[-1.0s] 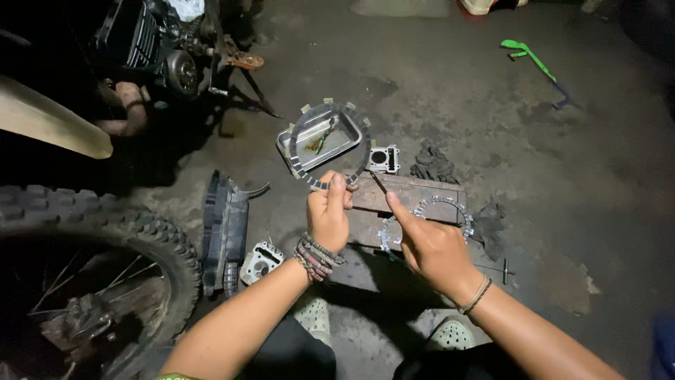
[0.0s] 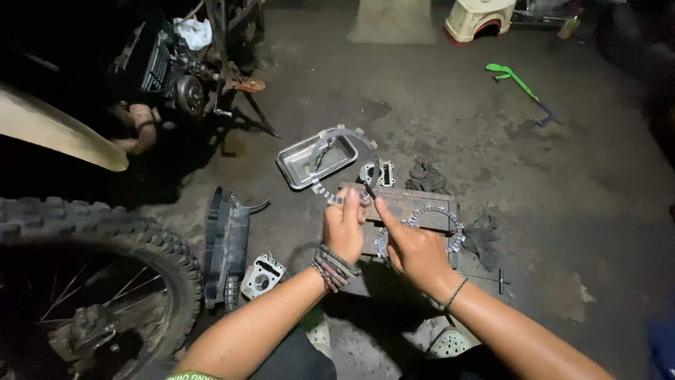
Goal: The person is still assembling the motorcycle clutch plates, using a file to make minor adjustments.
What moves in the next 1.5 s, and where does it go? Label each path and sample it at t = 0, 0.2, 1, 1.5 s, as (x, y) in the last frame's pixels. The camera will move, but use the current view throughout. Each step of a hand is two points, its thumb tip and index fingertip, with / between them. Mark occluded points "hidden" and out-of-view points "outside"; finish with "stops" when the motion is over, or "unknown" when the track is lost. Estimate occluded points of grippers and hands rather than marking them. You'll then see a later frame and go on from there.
dark clutch friction plate ring: (344, 167) (345, 161) (354, 206) (349, 208)
thin dark metal file: (372, 194) (375, 191) (381, 232) (376, 237)
left hand: (349, 187)/(364, 212) (347, 186)/(355, 209) (354, 234)/(362, 261) (352, 234)/(363, 253)
right hand: (393, 244)/(379, 204) (392, 241)/(376, 200) (394, 290)/(386, 248) (390, 292)/(381, 250)

